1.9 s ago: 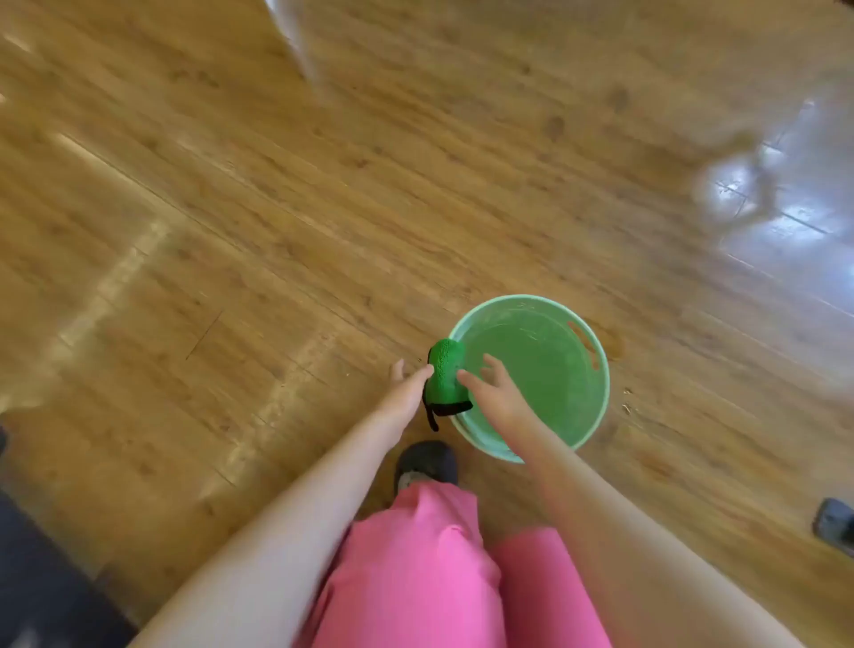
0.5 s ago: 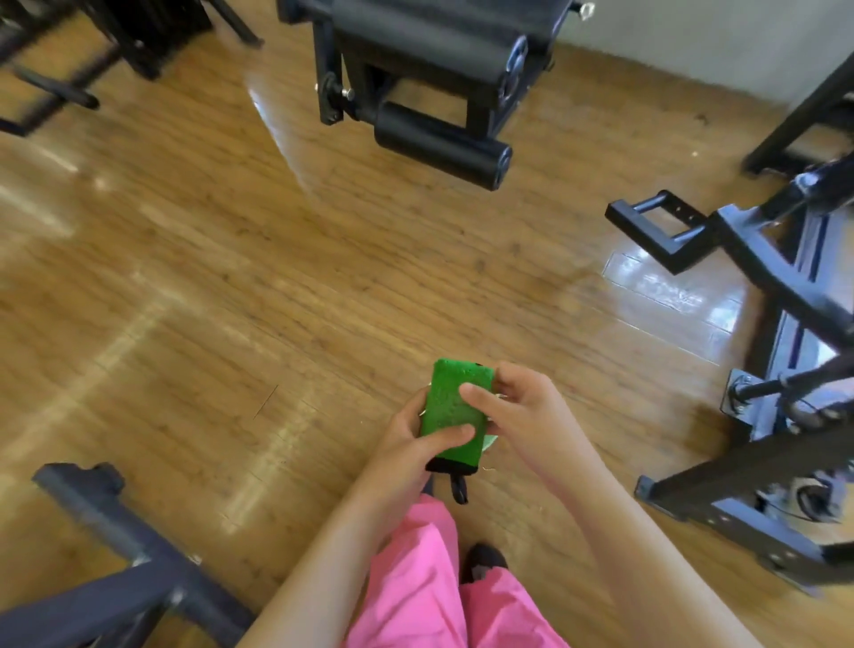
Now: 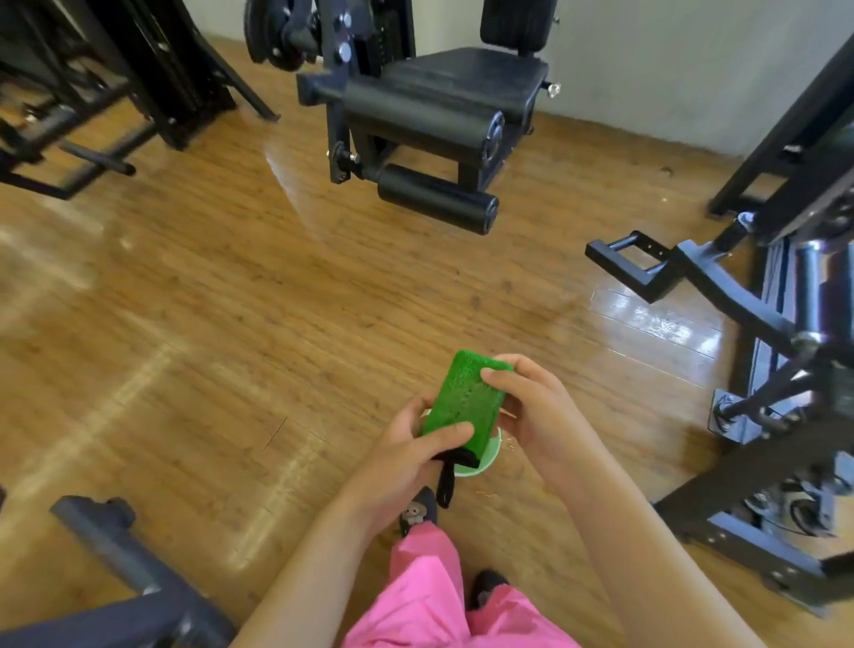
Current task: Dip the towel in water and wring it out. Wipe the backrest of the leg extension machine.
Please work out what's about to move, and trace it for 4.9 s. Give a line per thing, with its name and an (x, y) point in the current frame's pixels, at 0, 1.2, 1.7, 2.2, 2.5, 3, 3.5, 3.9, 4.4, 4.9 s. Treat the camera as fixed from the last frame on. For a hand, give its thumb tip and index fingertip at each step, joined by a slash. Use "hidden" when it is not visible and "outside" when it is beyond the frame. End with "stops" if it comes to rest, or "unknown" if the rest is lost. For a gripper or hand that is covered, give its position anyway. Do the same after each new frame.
green and black towel: (467, 408) (489, 414) (549, 433) (609, 495) (592, 560) (596, 424) (766, 316) (787, 265) (711, 153) (666, 45)
left hand: (475, 436)/(464, 404) (472, 428)/(448, 401) (558, 478)/(542, 441) (488, 498)/(462, 435) (445, 510)/(437, 449) (448, 399)/(441, 357) (629, 301)/(611, 271) (660, 258)/(642, 232) (592, 160)/(586, 130) (582, 77)/(577, 54)
right hand: (478, 375)/(484, 372) (478, 415)/(491, 375) (587, 376)/(536, 405) (584, 466)/(604, 485) (566, 552)/(577, 523) (579, 406)/(585, 414) (742, 314)/(753, 305) (760, 267)/(777, 261) (693, 154)/(704, 153) (656, 43)/(661, 47)

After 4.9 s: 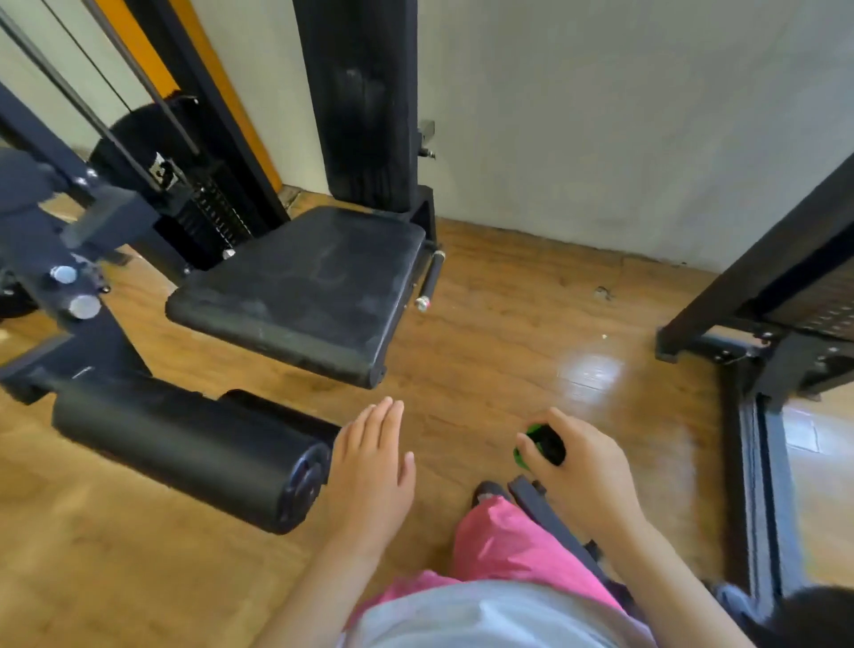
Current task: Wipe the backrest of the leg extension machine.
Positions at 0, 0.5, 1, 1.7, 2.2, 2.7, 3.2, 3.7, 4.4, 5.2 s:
green and black towel: (540, 446) (493, 286) (494, 224) (515, 63) outside outside outside outside outside outside
left hand: (406, 463)/(394, 412) (396, 326)/(386, 286) (388, 243)/(380, 213) (454, 66)/(438, 36) outside outside outside outside outside outside
right hand: (520, 441)/(533, 441) (477, 285)/(485, 283) (480, 224)/(486, 222) (502, 64)/(504, 63) outside outside outside outside outside outside

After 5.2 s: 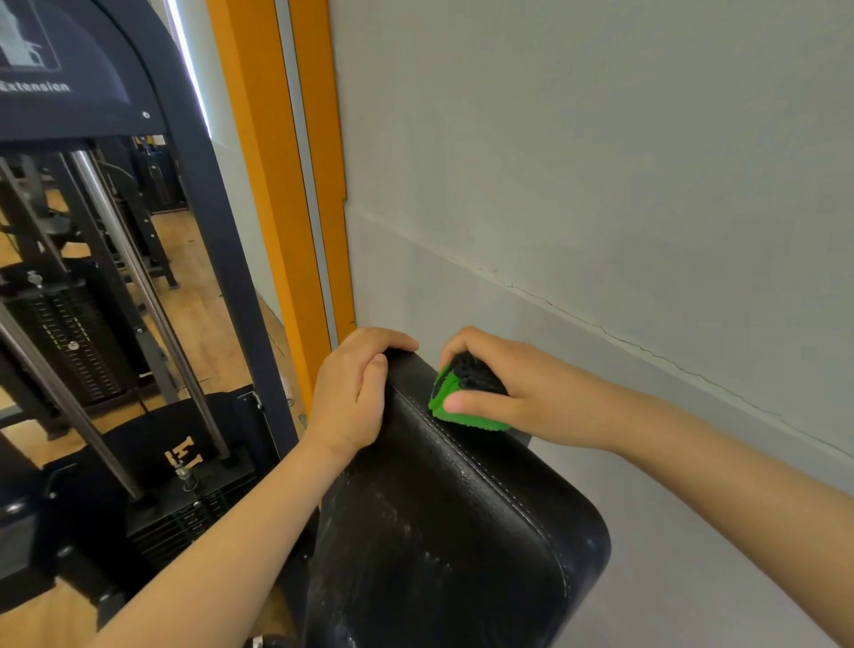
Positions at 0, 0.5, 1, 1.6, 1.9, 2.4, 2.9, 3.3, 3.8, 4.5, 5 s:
green and black towel: (468, 394) (427, 364) (431, 361) (384, 330) (382, 331) (398, 338) (436, 371) (517, 445) (605, 533) (611, 559) (596, 642)
left hand: (375, 348)/(412, 342) (354, 348)/(390, 340) (350, 349)/(390, 349) (388, 352)/(386, 341) (386, 348)/(384, 335) (386, 349)/(380, 330) (396, 363)/(394, 348) (483, 384)/(495, 409) (572, 447)/(555, 466) (545, 424)/(533, 444) (531, 433)/(535, 446)
right hand: (438, 399)/(433, 370) (395, 374)/(412, 360) (402, 367)/(409, 361) (352, 338)/(362, 333) (350, 338)/(355, 334) (367, 342)/(373, 339) (398, 370)/(415, 365) (472, 444)/(484, 426) (560, 528)/(575, 513) (588, 519)/(597, 517) (597, 604)/(585, 614)

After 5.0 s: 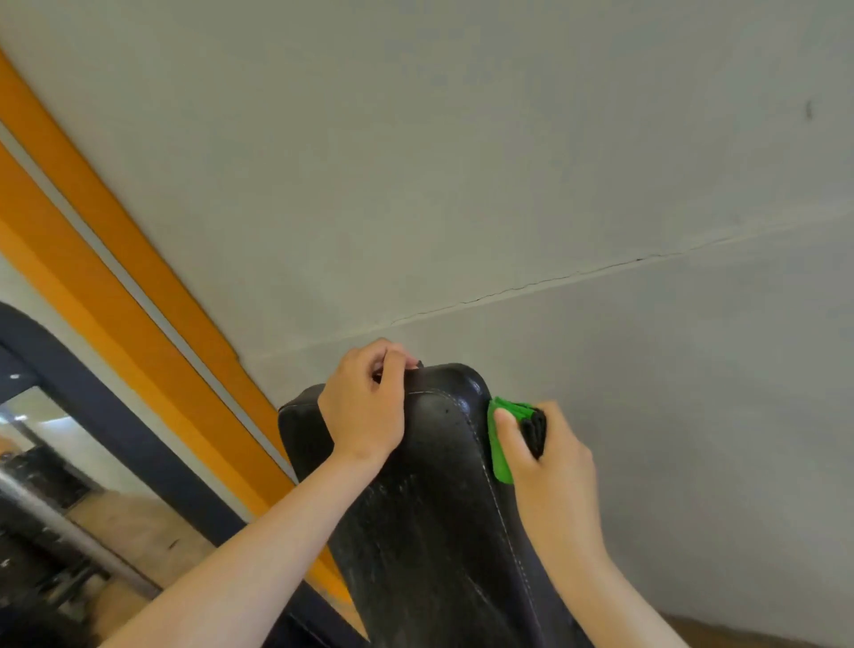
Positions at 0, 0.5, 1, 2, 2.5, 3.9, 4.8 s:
green and black towel: (515, 436) (548, 517) (531, 452) (544, 515) (575, 605) outside outside
left hand: (393, 347)/(417, 364) (436, 344)/(431, 371) (502, 381)/(490, 381) (496, 371)/(498, 385) (498, 370)/(497, 385) (498, 370)/(493, 380) (493, 366)/(488, 381)
right hand: (496, 412)/(502, 429) (534, 480)/(547, 526) (510, 415)/(526, 450) (530, 481)/(542, 506) (568, 567)/(574, 585) outside outside

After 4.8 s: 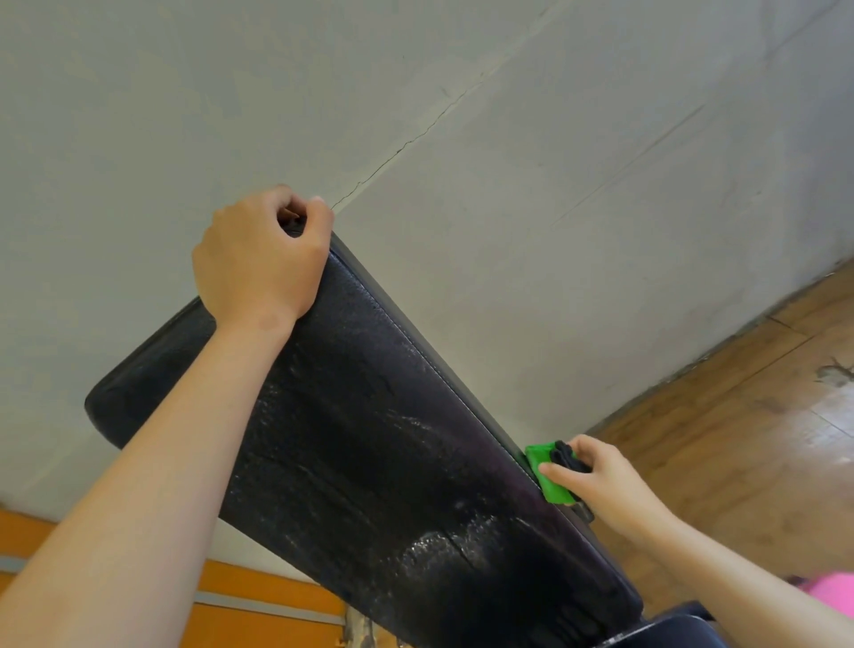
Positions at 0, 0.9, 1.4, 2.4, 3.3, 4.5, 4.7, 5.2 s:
green and black towel: (558, 472) (576, 506) (579, 505) (560, 481) (594, 522) (643, 580) (660, 605) (636, 570)
left hand: (304, 193)/(310, 225) (355, 215)/(333, 233) (509, 401)/(457, 398) (496, 391)/(473, 390) (515, 392)/(474, 393) (527, 389)/(474, 394) stops
right hand: (537, 469)/(550, 465) (563, 499)/(576, 498) (564, 496)/(572, 490) (545, 473)/(551, 463) (579, 513)/(584, 511) (633, 572)/(638, 563) (647, 599)/(659, 586) (628, 565)/(636, 554)

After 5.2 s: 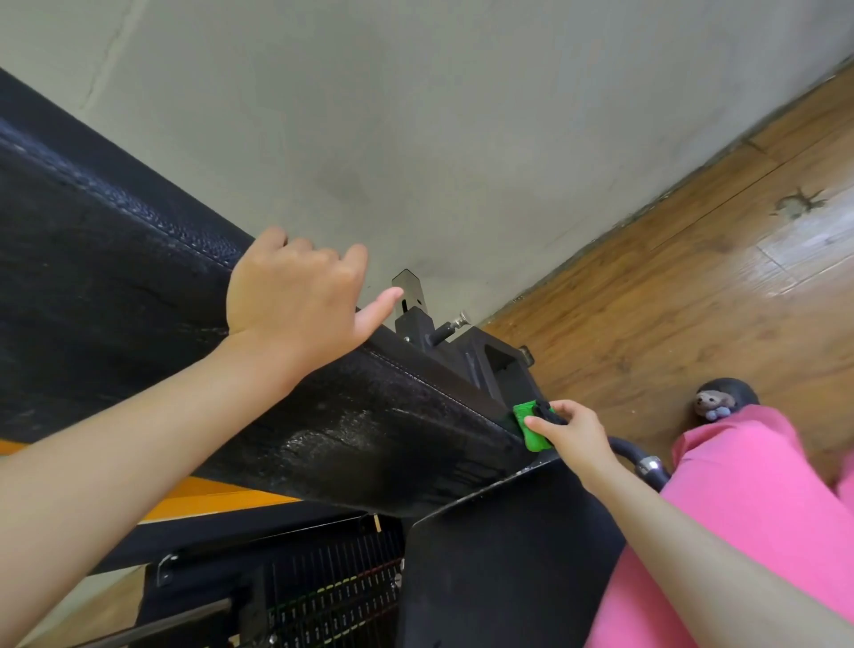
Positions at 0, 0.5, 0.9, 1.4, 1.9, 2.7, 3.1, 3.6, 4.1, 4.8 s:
green and black towel: (536, 424) (469, 391) (505, 361) (428, 477) (374, 520) outside outside outside outside outside
left hand: (391, 269)/(321, 284) (381, 275)/(318, 286) (393, 274)/(346, 274) (401, 509)/(380, 430) (393, 543)/(337, 471) outside outside outside outside outside
right hand: (528, 422)/(540, 409) (461, 387)/(465, 372) (486, 356)/(484, 313) (415, 480)/(422, 409) (342, 584)/(363, 485) (21, 612)/outside outside outside outside outside

